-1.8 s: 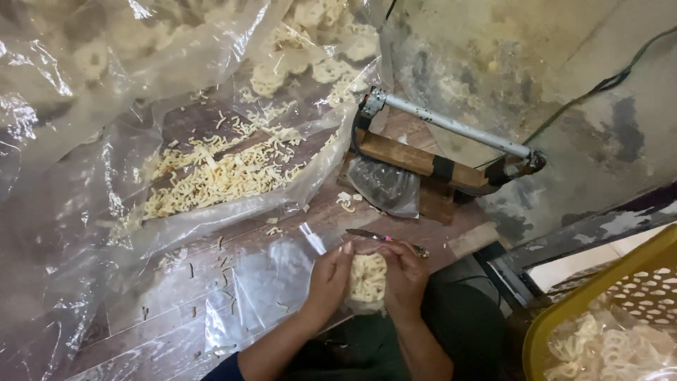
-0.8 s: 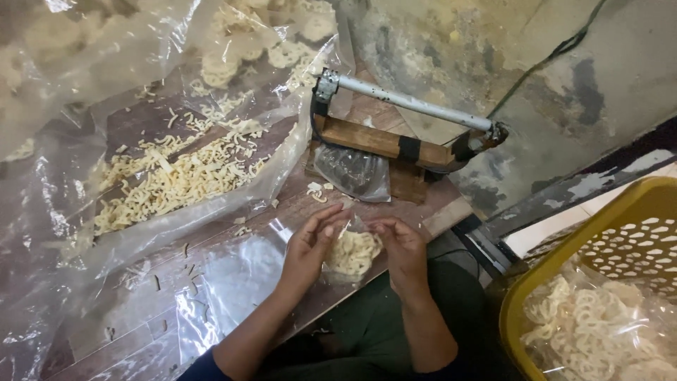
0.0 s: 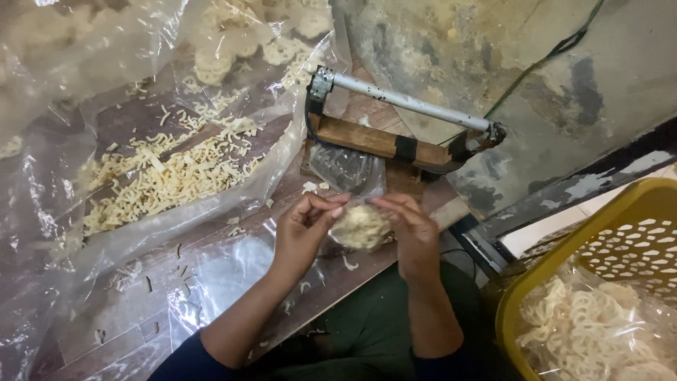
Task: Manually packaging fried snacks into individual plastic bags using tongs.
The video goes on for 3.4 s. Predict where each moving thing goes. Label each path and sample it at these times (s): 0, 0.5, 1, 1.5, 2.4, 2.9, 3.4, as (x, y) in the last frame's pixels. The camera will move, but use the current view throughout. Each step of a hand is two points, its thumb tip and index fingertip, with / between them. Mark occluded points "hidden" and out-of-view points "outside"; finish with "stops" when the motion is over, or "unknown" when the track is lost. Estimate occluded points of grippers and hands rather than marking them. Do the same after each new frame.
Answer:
small clear bag filled with crackers: (360, 226) (363, 228) (382, 170) (382, 162) (316, 228) (285, 255) (331, 296)
left hand: (335, 208)/(332, 207) (334, 201)/(343, 189) (359, 126)/(360, 127) (356, 106)/(356, 107) (296, 209)/(294, 207) (241, 238)/(243, 235) (325, 290)/(323, 261)
right hand: (401, 205)/(387, 198) (404, 195)/(400, 175) (438, 147)/(430, 147) (443, 127)/(438, 128) (410, 219)/(401, 230) (366, 263)/(367, 240) (350, 315)/(360, 269)

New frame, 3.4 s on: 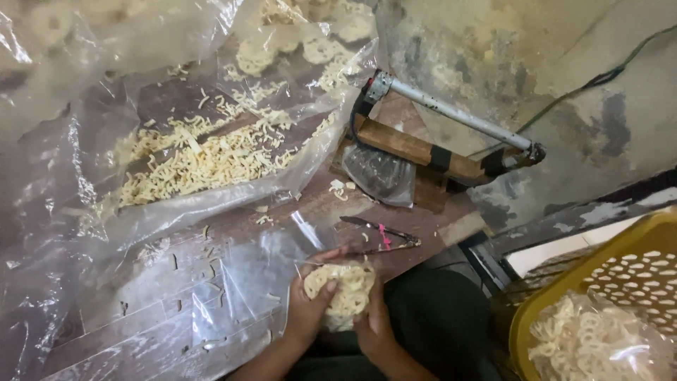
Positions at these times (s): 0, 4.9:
large clear plastic sack of crackers: (169, 90) (154, 103)
left hand: (337, 284)/(336, 257) outside
right hand: (356, 313)/(369, 269) (383, 272)/(385, 241)

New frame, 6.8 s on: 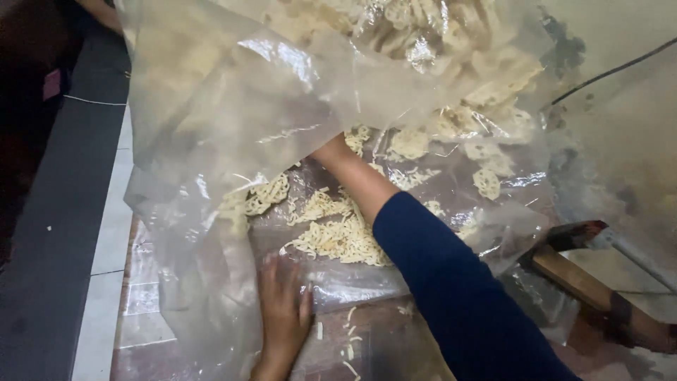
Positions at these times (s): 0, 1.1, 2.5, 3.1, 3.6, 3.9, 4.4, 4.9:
metal tongs with pink band: hidden (394, 209) (476, 333) (464, 331) (486, 335) (518, 345) stops
large clear plastic sack of crackers: (312, 148) (307, 194) stops
small clear plastic bag: hidden hidden (423, 356) (432, 359) (439, 354) (443, 348) (438, 349) (436, 346)
left hand: (307, 292)/(300, 264) (295, 287)/(277, 260) (417, 334)/(418, 324) (427, 331)/(431, 333) (424, 341)/(427, 336) (411, 326)/(411, 328) (397, 318)/(401, 324) (394, 320)/(397, 331)
right hand: (296, 133)/(300, 126) (401, 227)/(396, 193) (472, 350)/(476, 348) (450, 337)/(454, 332) (465, 334)/(472, 334) (493, 332)/(496, 339) (498, 332)/(502, 343) (495, 332)/(501, 343)

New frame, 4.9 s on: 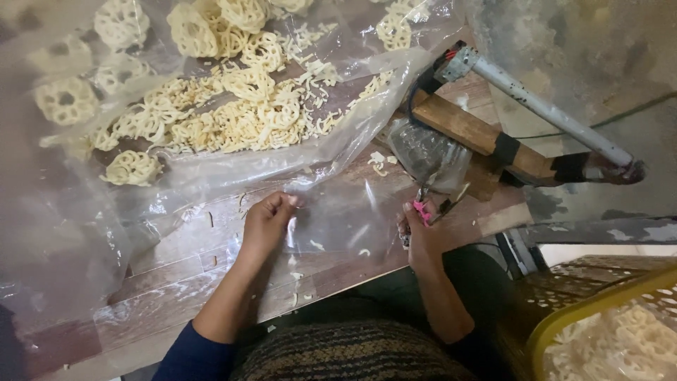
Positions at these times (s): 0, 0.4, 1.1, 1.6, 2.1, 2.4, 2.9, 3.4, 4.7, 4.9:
metal tongs with pink band: (423, 208) (422, 211) (362, 235) (391, 207) (287, 99) (288, 111) (350, 150) (328, 173) (349, 220) (354, 218)
small clear plastic bag: (344, 220) (342, 223) (314, 211) (325, 212) (244, 231) (245, 220) (242, 195) (249, 160) (287, 187) (260, 188)
round lattice cracker: (250, 83) (250, 83) (250, 83) (250, 83) (250, 83) (242, 79) (308, 106) (286, 122) (287, 201) (255, 195)
round lattice cracker: hidden hidden hidden hidden hidden (262, 128) (306, 166) (301, 177) (285, 234) (282, 243)
left hand: (297, 201)/(302, 211) (288, 203)/(291, 219) (338, 228)/(336, 245) (335, 249)/(346, 222) (206, 251)/(212, 239) (214, 230)/(214, 214) (222, 194)/(221, 175) (281, 181)/(275, 148) (306, 222)/(314, 196) (232, 195)/(239, 170)
right hand: (406, 200)/(410, 209) (403, 204)/(405, 209) (330, 246)/(339, 246) (369, 207)/(369, 201) (294, 127)/(303, 88) (301, 131)/(303, 105) (361, 174)/(363, 155) (324, 187)/(330, 162) (353, 234)/(343, 212) (358, 236)/(351, 210)

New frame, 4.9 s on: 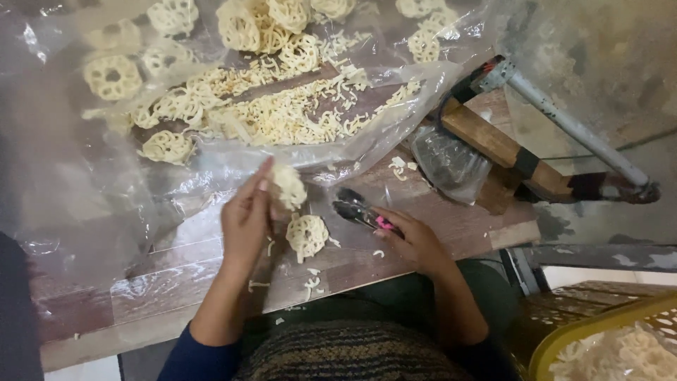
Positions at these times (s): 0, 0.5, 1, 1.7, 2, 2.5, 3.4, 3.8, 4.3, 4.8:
metal tongs with pink band: (373, 218) (367, 220) (385, 212) (388, 209) (383, 215) (368, 231) (368, 204) (288, 48) (323, 124) (402, 241)
small clear plastic bag: (291, 180) (282, 186) (297, 182) (319, 194) (319, 215) (310, 231) (302, 265) (275, 246) (275, 245) (322, 263)
round lattice cracker: (287, 186) (279, 189) (292, 181) (293, 185) (285, 225) (276, 240) (284, 297) (273, 278) (273, 276) (296, 307)
round lattice cracker: (307, 235) (327, 211) (346, 183) (354, 188) (343, 197) (324, 226) (294, 261) (263, 241) (263, 235) hidden
round lattice cracker: (238, 25) (238, 25) (238, 25) (238, 25) (238, 25) (238, 25) (238, 25) (238, 25) (277, 105) (340, 260)
left hand: (263, 185)/(272, 161) (257, 188)/(260, 162) (294, 187)/(294, 155) (308, 204)/(310, 182) (294, 223)/(299, 172) (271, 251)/(267, 210) (284, 275)/(288, 235) (259, 266)/(259, 232) (261, 258)/(256, 229) (313, 286)/(324, 248)
right hand: (377, 235)/(371, 211) (380, 240)/(372, 215) (381, 230)/(389, 204) (394, 225)/(391, 207) (386, 227)/(385, 207) (380, 241)/(370, 225) (380, 214)/(368, 208) (296, 66)/(309, 44) (337, 136)/(334, 130) (414, 244)/(415, 242)

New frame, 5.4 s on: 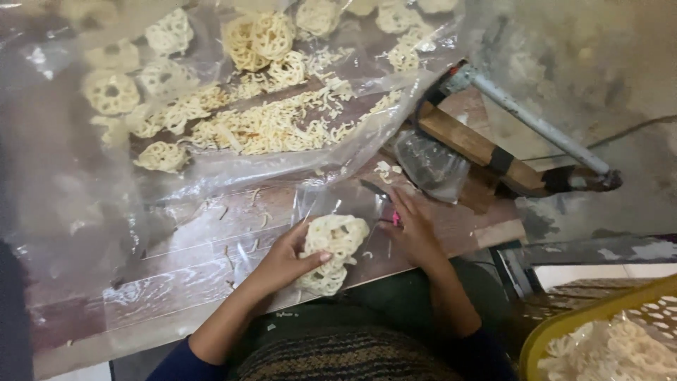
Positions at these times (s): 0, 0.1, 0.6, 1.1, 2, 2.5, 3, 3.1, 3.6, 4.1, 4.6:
small clear plastic bag: (330, 243) (341, 244) (385, 232) (424, 218) (467, 178) (469, 182) (432, 191) (433, 209) (436, 247) (547, 301) (650, 365)
round lattice cracker: (323, 277) (335, 273) hidden hidden (447, 207) (449, 211) hidden hidden hidden hidden hidden
round lattice cracker: (338, 236) (353, 236) (386, 235) (424, 224) (477, 165) (479, 170) (421, 186) (432, 205) (437, 244) hidden hidden
left hand: (329, 263)/(324, 218) (345, 267)/(346, 225) (370, 211)/(378, 207) (407, 189)/(419, 169) (465, 115)/(463, 118) (467, 122)/(464, 124) (399, 149)/(395, 152) (412, 171)/(410, 174) (457, 255)/(439, 224) (456, 281)/(453, 218) (474, 282)/(476, 244)
right hand: (377, 230)/(389, 190) (398, 215)/(383, 195) (427, 220)/(417, 215) (478, 204)/(473, 190) (541, 163)/(531, 165) (543, 167)/(532, 169) (541, 207)/(513, 209) (477, 205)/(473, 199) (462, 253)/(446, 262) (587, 312)/(582, 293) (644, 369)/outside

